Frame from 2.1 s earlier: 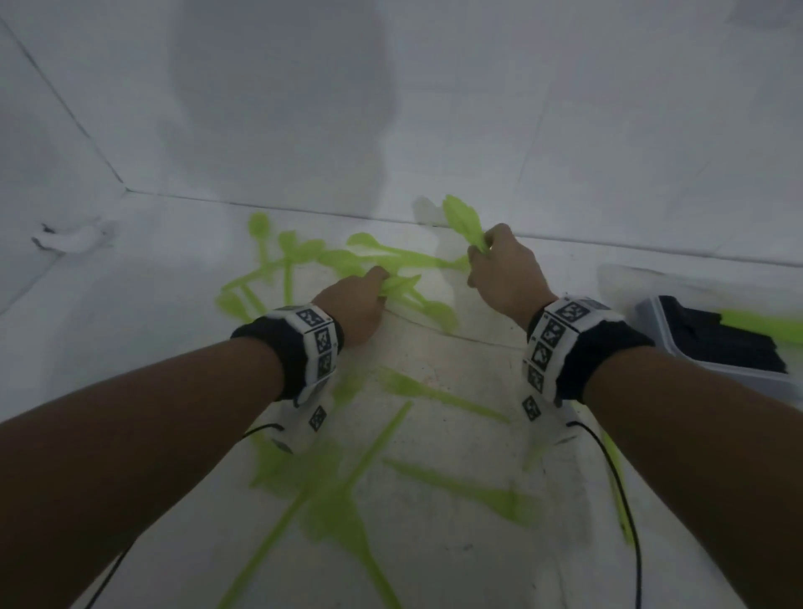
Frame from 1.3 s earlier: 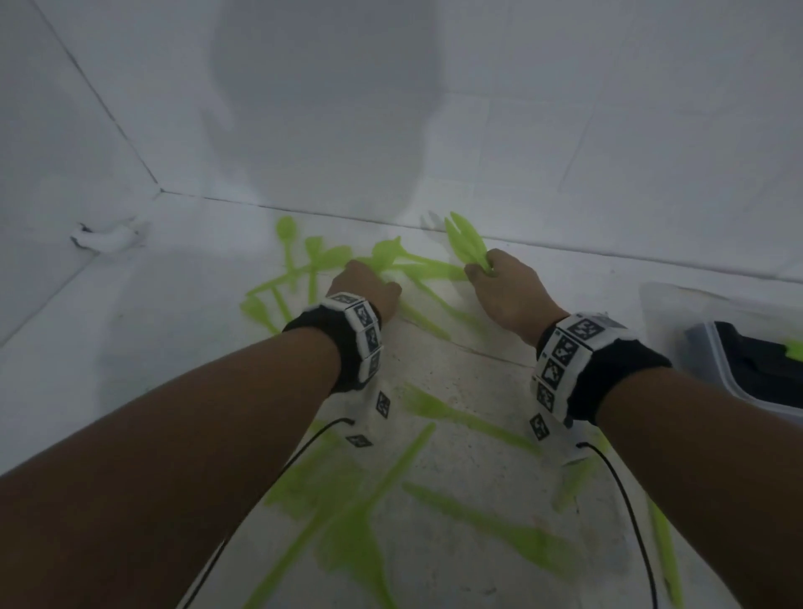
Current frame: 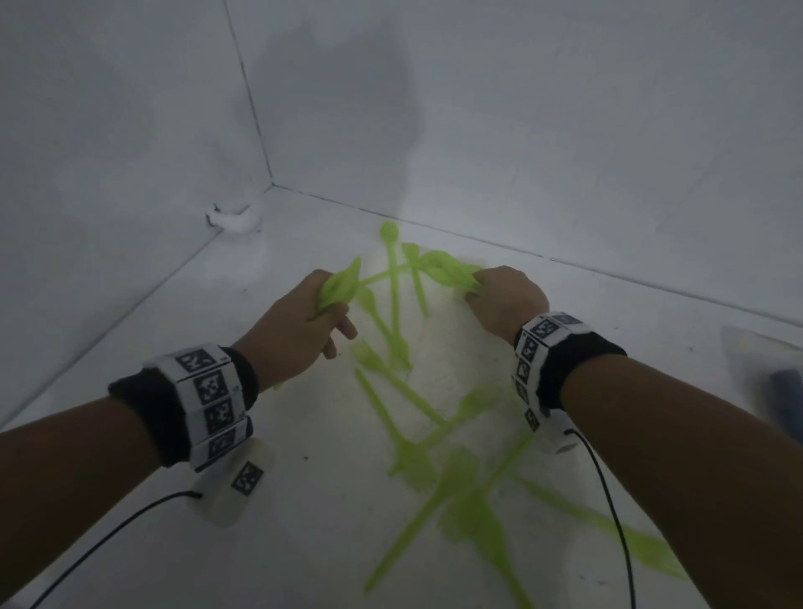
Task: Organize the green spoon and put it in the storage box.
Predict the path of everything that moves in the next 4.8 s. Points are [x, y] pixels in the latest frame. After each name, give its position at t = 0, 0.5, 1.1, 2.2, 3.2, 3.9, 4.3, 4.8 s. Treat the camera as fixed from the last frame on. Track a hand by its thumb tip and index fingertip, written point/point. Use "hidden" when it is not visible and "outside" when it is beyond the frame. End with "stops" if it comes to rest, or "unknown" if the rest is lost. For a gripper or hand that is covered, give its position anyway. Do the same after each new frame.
bunch of green plastic spoons: [339, 286] [345, 261] [404, 246] [347, 270] [420, 275] [570, 333] [553, 350] [565, 367]
bunch of green plastic spoons: [450, 271] [440, 273] [459, 247] [448, 226] [611, 298] [640, 371] [706, 426] [721, 401]
left hand: [342, 303]/[350, 297] [346, 272]/[342, 272] [400, 266]/[380, 272] [346, 284]/[328, 299] [420, 291]/[405, 309] [606, 381]/[596, 387] [562, 377]/[544, 399] [549, 374]/[533, 382]
right hand: [470, 289]/[475, 287] [470, 293]/[471, 284] [463, 272]/[470, 288] [453, 251]/[460, 252] [592, 333]/[596, 352] [614, 417]/[617, 433] [671, 463]/[673, 485] [682, 430]/[698, 453]

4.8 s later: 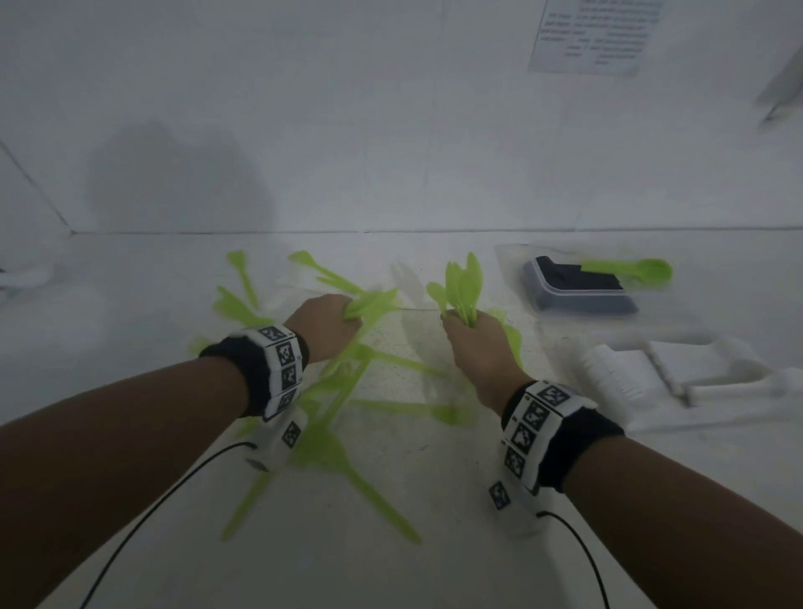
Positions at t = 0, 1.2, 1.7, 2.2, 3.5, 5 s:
bunch of green plastic spoons: [370, 306] [356, 324] [360, 335] [369, 357] [355, 311] [362, 356]
bunch of green plastic spoons: [462, 289] [463, 291] [502, 314] [443, 303] [441, 283] [418, 287]
left hand: [360, 316]/[351, 327] [400, 344]/[413, 357] [371, 352]/[358, 365] [335, 365]/[358, 353] [366, 320]/[360, 334] [377, 324]/[372, 333]
right hand: [449, 319]/[458, 330] [417, 320]/[414, 329] [466, 334]/[470, 337] [410, 321]/[396, 328] [410, 304]/[395, 307] [367, 310]/[358, 318]

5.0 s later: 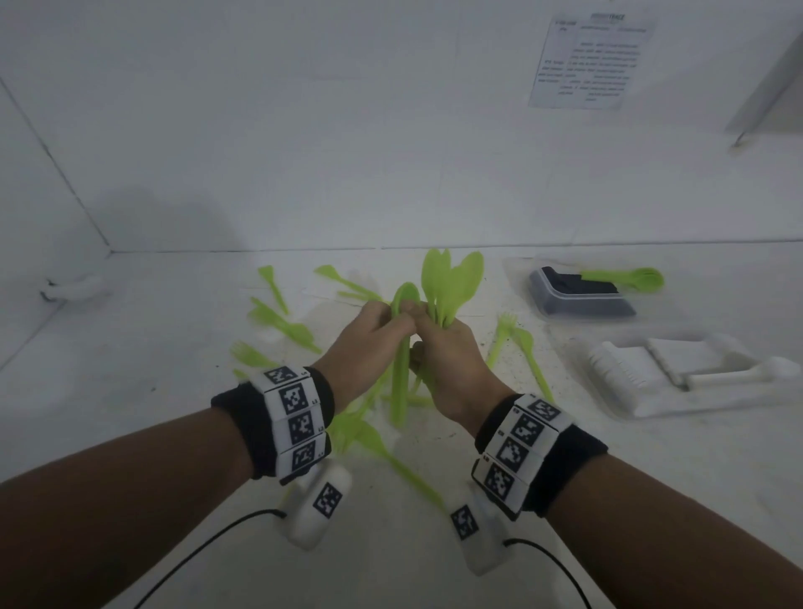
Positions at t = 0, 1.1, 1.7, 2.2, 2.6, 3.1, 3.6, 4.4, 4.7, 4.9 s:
bunch of green plastic spoons: [401, 345] [390, 304] [381, 304] [369, 336] [380, 309] [361, 315] [393, 315] [406, 341] [373, 330] [382, 319]
bunch of green plastic spoons: [448, 286] [431, 303] [423, 308] [468, 301] [420, 301] [440, 296] [438, 291] [448, 287] [442, 291] [413, 292]
left hand: [417, 315]/[407, 328] [407, 289]/[401, 298] [391, 299]/[398, 305] [357, 303]/[367, 303] [378, 289]/[388, 306] [362, 304]/[369, 310] [405, 297]/[422, 297] [405, 312]/[416, 291] [372, 306]/[378, 284] [394, 300]/[387, 277]
right hand: [403, 306]/[395, 314] [414, 328]/[400, 336] [409, 327]/[394, 346] [447, 317]/[435, 307] [403, 323]/[381, 314] [413, 314]/[393, 314] [397, 308]/[391, 308] [407, 302]/[411, 313] [437, 309]/[435, 311] [414, 312]/[404, 308]

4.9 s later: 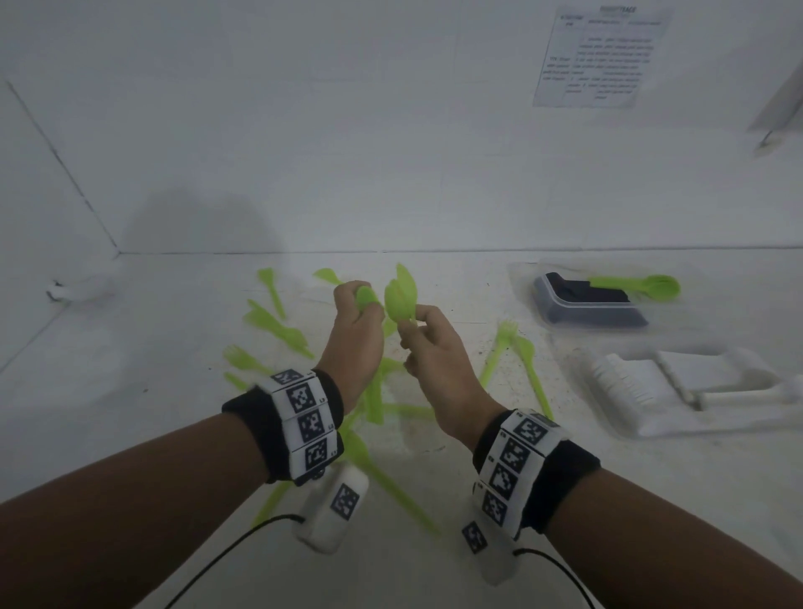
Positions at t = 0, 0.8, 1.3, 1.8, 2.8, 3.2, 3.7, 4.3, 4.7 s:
bunch of green plastic spoons: [369, 326] [363, 325] [343, 352] [362, 340] [354, 342] [341, 346] [313, 301] [352, 353] [471, 334]
left hand: [381, 307]/[376, 282] [370, 322]/[364, 287] [344, 314]/[345, 290] [367, 309]/[368, 288] [350, 286]/[360, 275] [332, 299]/[339, 273] [347, 297]/[357, 312] [358, 368]/[347, 370] [449, 350]/[474, 301]
right hand: [402, 320]/[392, 315] [378, 330]/[367, 338] [398, 321]/[391, 331] [370, 317]/[361, 338] [374, 320]/[361, 294] [352, 322]/[347, 307] [353, 312]/[332, 353] [363, 355]/[357, 342] [496, 333]/[486, 319]

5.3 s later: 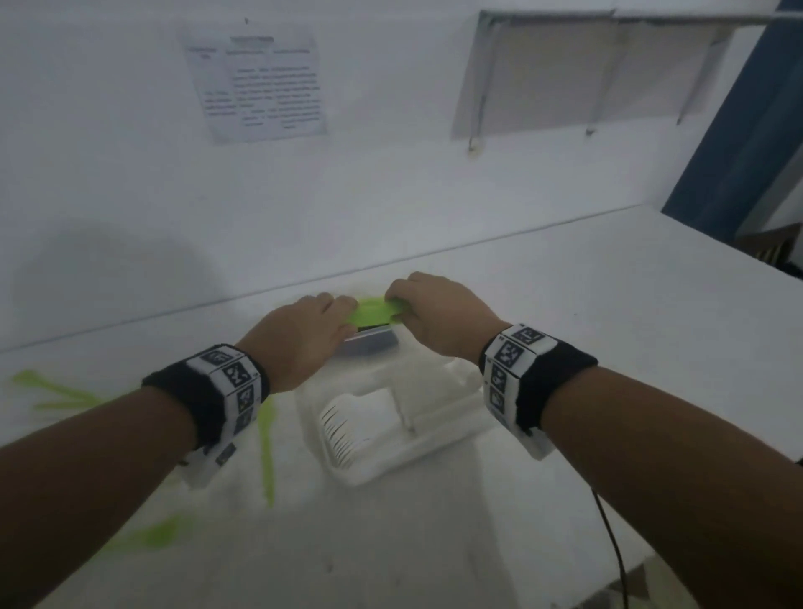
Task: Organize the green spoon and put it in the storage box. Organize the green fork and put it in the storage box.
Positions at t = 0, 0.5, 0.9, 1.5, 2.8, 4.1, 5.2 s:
bunch of green plastic spoons: [374, 311] [400, 302] stops
bunch of green plastic forks: [267, 446] [267, 446] [267, 446] [267, 446] [267, 446] [241, 408] [32, 518]
left hand: [353, 330]/[349, 315] [384, 302]/[379, 296] [387, 312]/[382, 301] [385, 309]/[377, 314] [97, 415]/[56, 378] [197, 440]/[181, 439] outside
right hand: [402, 313]/[393, 304] [420, 295]/[413, 289] [424, 302]/[422, 289] [424, 299]/[419, 288] [131, 370]/[174, 323] [244, 471]/[264, 443] [46, 570]/[64, 541]

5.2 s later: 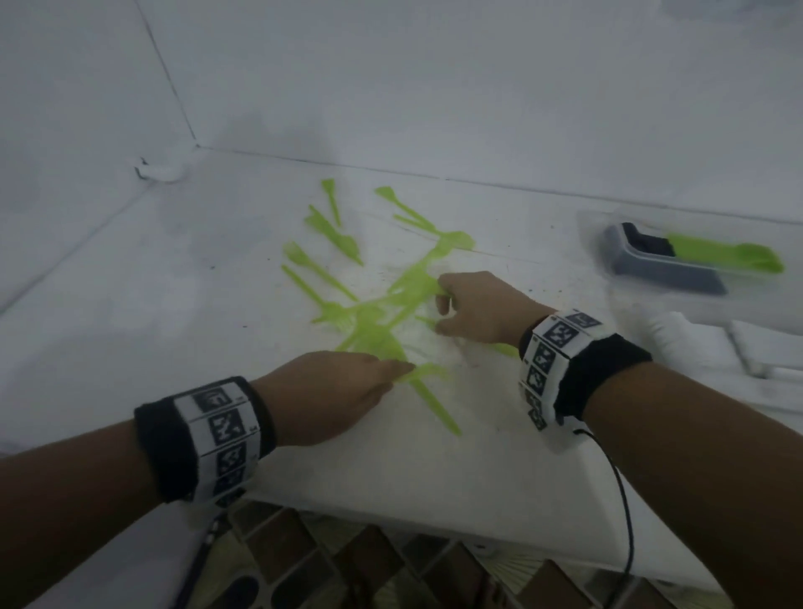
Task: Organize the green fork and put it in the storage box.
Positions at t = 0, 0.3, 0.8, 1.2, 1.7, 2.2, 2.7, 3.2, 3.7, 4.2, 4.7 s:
bunch of green plastic forks: [420, 289] [434, 294] [446, 241] [393, 291] [406, 303] [440, 276] [470, 236] [416, 249] [309, 264] [294, 310] [331, 222]
bunch of green plastic forks: [420, 373] [437, 382] [394, 366] [326, 339] [347, 326] [358, 308] [405, 294] [333, 249] [235, 223] [206, 247] [228, 247]
left hand: [389, 383]/[416, 361] [426, 396]/[408, 392] [375, 405]/[393, 362] [302, 356]/[291, 363] [323, 364]/[305, 360] [323, 332]/[320, 338] [381, 297]/[369, 296] [322, 272]/[311, 277] [243, 257]/[245, 257] [214, 276]/[219, 280] [241, 270]/[236, 290]
right hand: [435, 326]/[445, 314] [458, 320]/[466, 327] [454, 267]/[459, 253] [405, 300]/[404, 293] [411, 326]/[422, 314] [452, 293]/[465, 296] [477, 259]/[486, 265] [421, 266]/[429, 260] [324, 288]/[328, 282] [306, 313]/[305, 312] [338, 238]/[347, 251]

